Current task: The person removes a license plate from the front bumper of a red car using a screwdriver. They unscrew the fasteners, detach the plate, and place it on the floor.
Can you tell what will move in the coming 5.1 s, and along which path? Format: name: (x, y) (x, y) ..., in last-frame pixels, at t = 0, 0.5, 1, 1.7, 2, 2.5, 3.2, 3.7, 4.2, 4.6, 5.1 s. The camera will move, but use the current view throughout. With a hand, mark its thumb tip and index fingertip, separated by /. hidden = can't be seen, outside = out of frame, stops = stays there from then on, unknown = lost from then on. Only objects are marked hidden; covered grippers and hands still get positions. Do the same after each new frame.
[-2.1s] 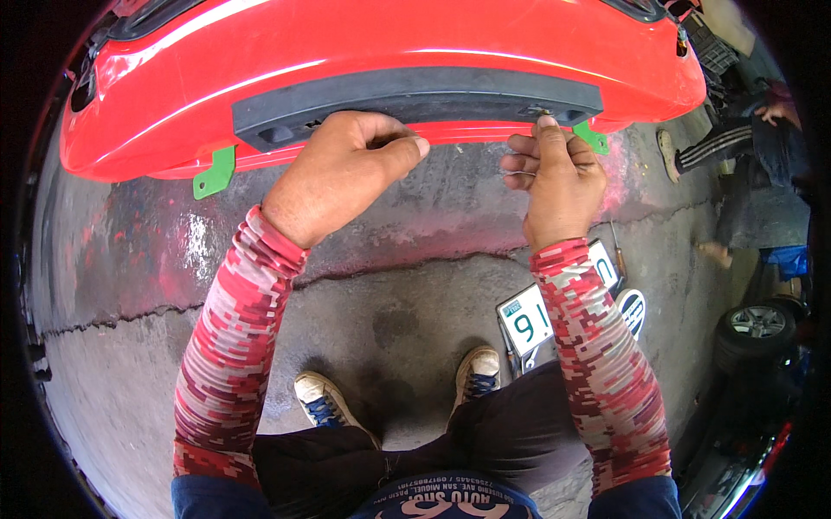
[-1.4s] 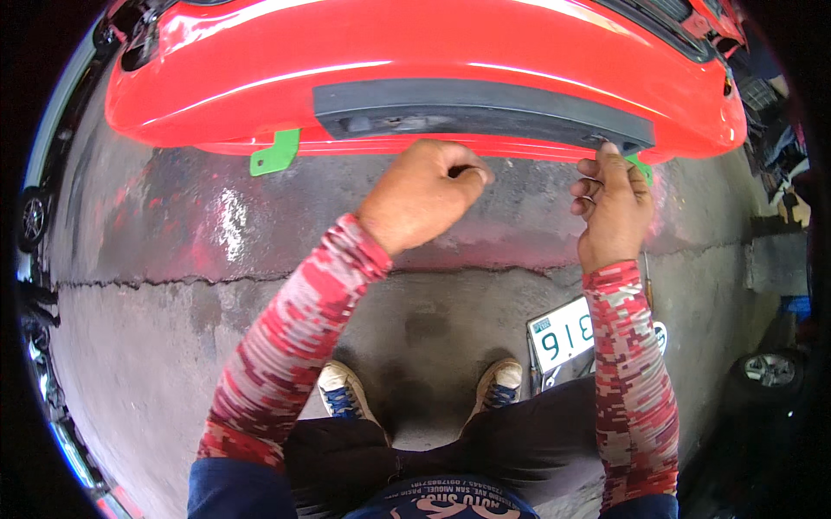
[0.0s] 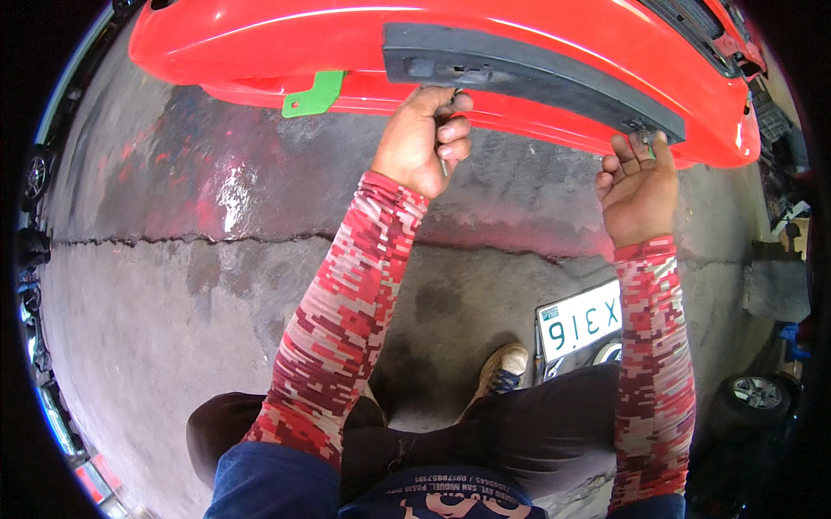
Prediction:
small thin metal wrench: (441, 158) (437, 148) (435, 151) (434, 152) (435, 153) (440, 158) (437, 155) (442, 162) (457, 167) hidden hidden
left hand: (447, 87)/(454, 99) (444, 88)/(453, 96) (441, 91)/(451, 94) (440, 92)/(450, 92) (442, 92)/(451, 95) (446, 94)/(456, 97) (442, 95)/(453, 97) (446, 94)/(457, 101) (460, 98)/(469, 97) stops
right hand: (654, 136)/(631, 138) (659, 146)/(634, 147) (656, 143)/(630, 147) (651, 139)/(627, 140) (653, 137)/(625, 142) (658, 138)/(632, 145) (656, 143)/(633, 149) (657, 142)/(634, 147) (658, 141)/(642, 148) (661, 141)/(640, 150) (507, 142)/(489, 142)

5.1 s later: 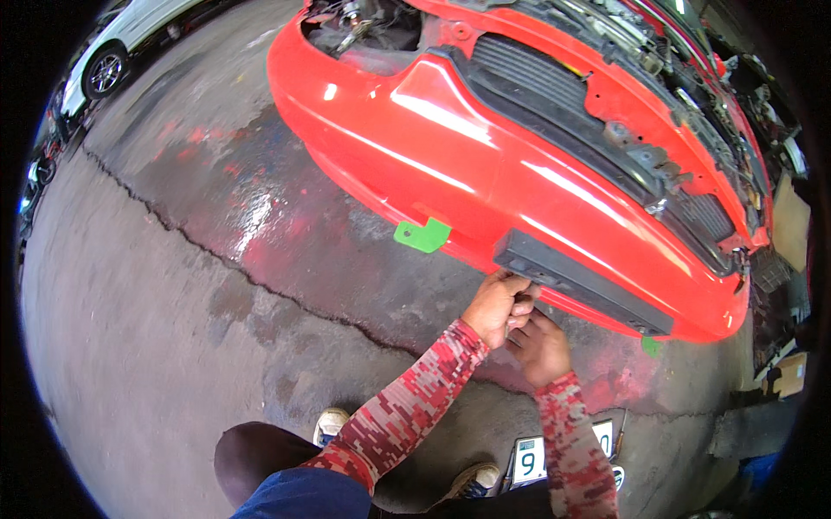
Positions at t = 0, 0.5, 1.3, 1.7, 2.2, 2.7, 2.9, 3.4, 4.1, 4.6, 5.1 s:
silver bolt with washer: hidden hidden hidden (506, 318) (517, 296) (516, 295) (521, 295) (515, 277) (526, 280) stops
left hand: (527, 279)/(532, 277) (536, 313)/(545, 300) (489, 325)/(495, 313) (507, 323)/(506, 312) (517, 298)/(514, 275) (516, 299)/(513, 259) (517, 297)/(513, 265) (515, 287)/(511, 275) (525, 289)/(520, 277) stops
right hand: (542, 311)/(528, 307) (542, 289)/(538, 286) (527, 277)/(534, 277) (530, 266)/(530, 267) (529, 266)/(529, 265) (526, 269)/(525, 269) (527, 271)/(527, 265) (532, 270)/(531, 264) (533, 272)/(532, 266) (537, 277)/(533, 268) (543, 281)/(536, 272)

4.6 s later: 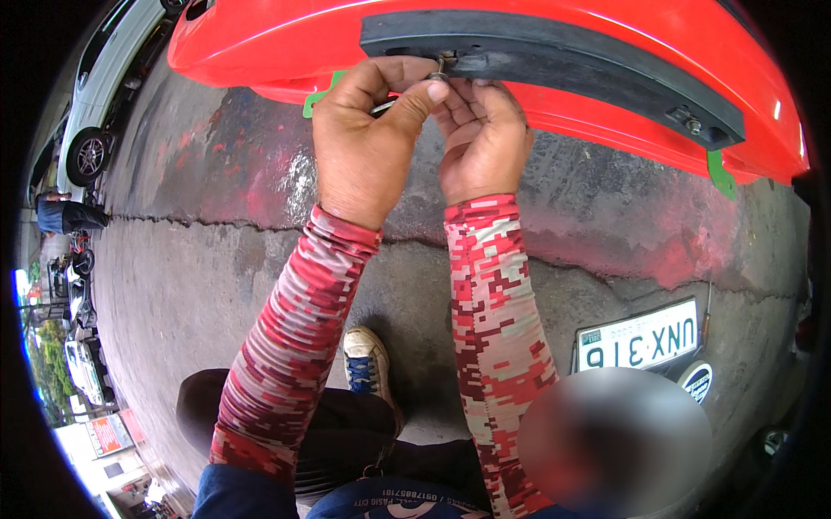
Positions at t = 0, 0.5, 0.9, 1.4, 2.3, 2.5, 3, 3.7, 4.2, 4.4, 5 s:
silver bolt with washer: (439, 74) (443, 74) (446, 74) (445, 72) (445, 70) (443, 61) (439, 64) (443, 60) (445, 60) (446, 61) (454, 63)
small thin metal wrench: (384, 106) (385, 108) (388, 107) (392, 106) (405, 120) (401, 113) (393, 99) hidden hidden hidden hidden
left hand: (439, 86)/(431, 77) (439, 85)/(436, 78) (441, 85)/(437, 75) (436, 84)/(435, 74) (447, 82)/(449, 102) (445, 70)/(459, 93) (442, 74)/(437, 87) (445, 66)/(449, 94) (450, 68)/(451, 95) (450, 66)/(445, 86) (453, 60)/(450, 89)
right hand: (485, 79)/(477, 71) (489, 77)/(477, 72) (494, 75)/(475, 72) (488, 74)/(480, 77) (480, 80)/(470, 95) (481, 72)/(469, 79) (481, 73)/(470, 78) (472, 72)/(468, 81) (475, 75)/(465, 78) (480, 73)/(476, 76) (485, 77)/(478, 83)

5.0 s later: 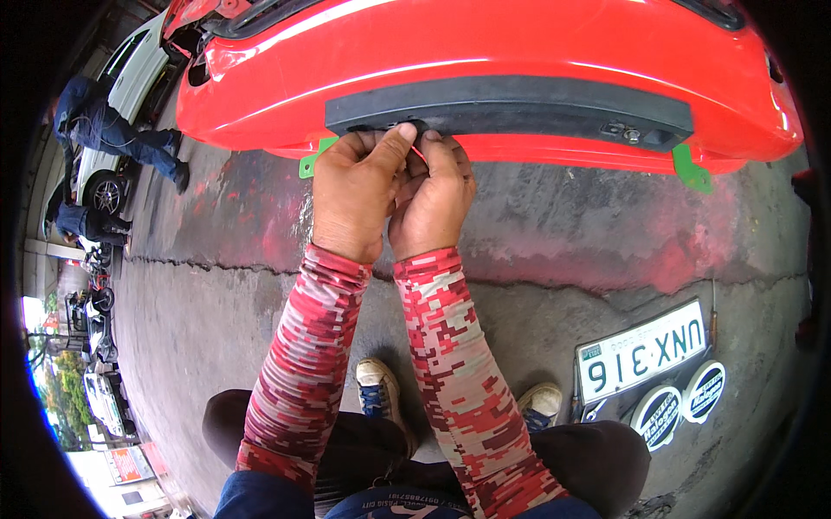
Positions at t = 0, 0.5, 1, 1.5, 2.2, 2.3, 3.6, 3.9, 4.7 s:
small thin metal wrench: hidden hidden hidden hidden hidden hidden (366, 217) (369, 198) (370, 194)
left hand: (402, 125)/(405, 150) (400, 136)/(406, 151) (398, 134)/(407, 149) (400, 128)/(402, 149) (405, 125)/(400, 149) (403, 127)/(396, 148) (382, 122)/(400, 142) stops
right hand: (437, 131)/(431, 138) (435, 130)/(434, 136) (431, 133)/(436, 135) (427, 130)/(439, 132) (430, 129)/(436, 127) (429, 130)/(436, 127) (449, 127)/(429, 119) (448, 126)/(435, 121) (450, 128)/(427, 121)

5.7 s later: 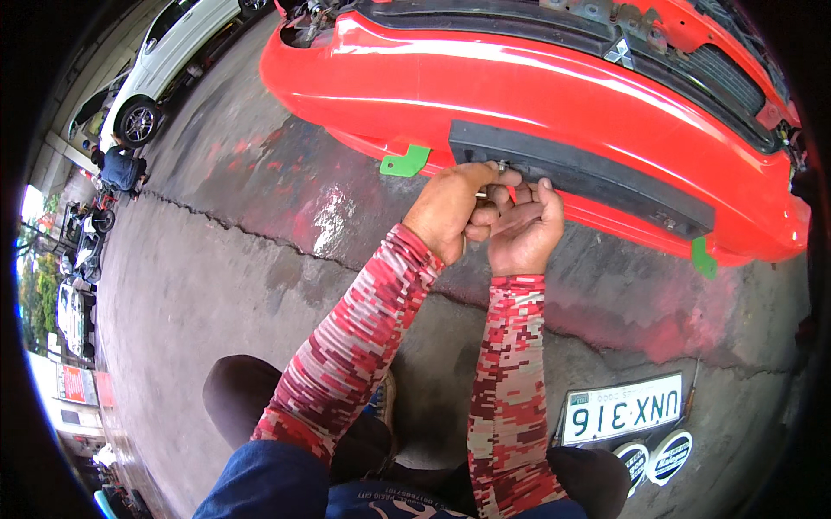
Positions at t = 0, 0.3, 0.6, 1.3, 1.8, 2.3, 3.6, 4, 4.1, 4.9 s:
left hand: (495, 161)/(510, 182) (501, 167)/(506, 184) (499, 167)/(497, 183) (510, 169)/(513, 185) (510, 169)/(527, 186) (506, 168)/(520, 183) (509, 165)/(520, 182) (514, 169)/(513, 183) (511, 169)/(513, 185) (509, 163)/(517, 179)
right hand: (550, 182)/(525, 171) (542, 186)/(519, 178) (538, 186)/(521, 170) (563, 161)/(518, 172) (545, 145)/(511, 178) (539, 143)/(515, 179) (541, 140)/(522, 167) (538, 142)/(526, 150) (536, 144)/(518, 158) (543, 136)/(523, 165)

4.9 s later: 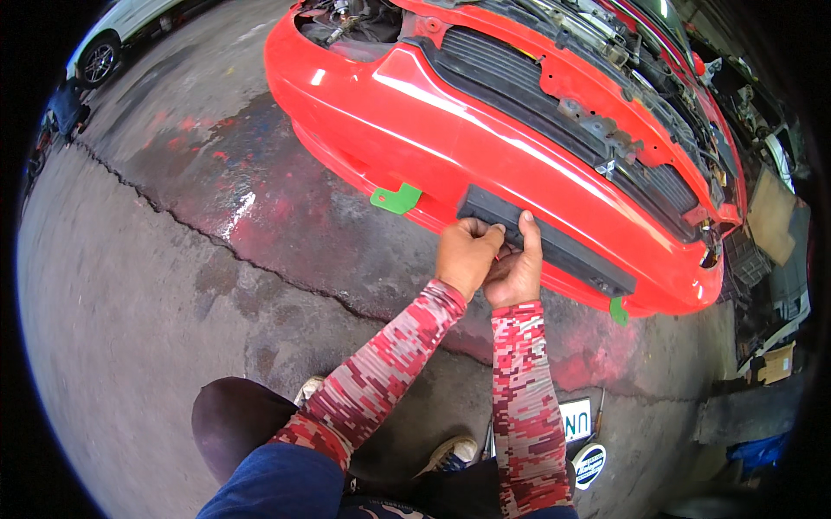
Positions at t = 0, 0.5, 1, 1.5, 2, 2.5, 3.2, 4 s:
small thin metal wrench: hidden hidden hidden hidden (491, 324) (514, 394) (529, 441) (502, 467)
left hand: (500, 223)/(500, 236) (504, 227)/(501, 246) (497, 225)/(509, 241) (496, 236)/(493, 245) (498, 271)/(504, 282) (513, 356)/(503, 355) (467, 376)/(461, 372) (464, 388)/(460, 386)
right hand: (535, 211)/(511, 227) (531, 213)/(511, 221) (533, 213)/(512, 241) (531, 214)/(510, 209) (499, 303)/(481, 305) (522, 402)/(515, 407) (533, 441)/(528, 439) (503, 470)/(506, 470)

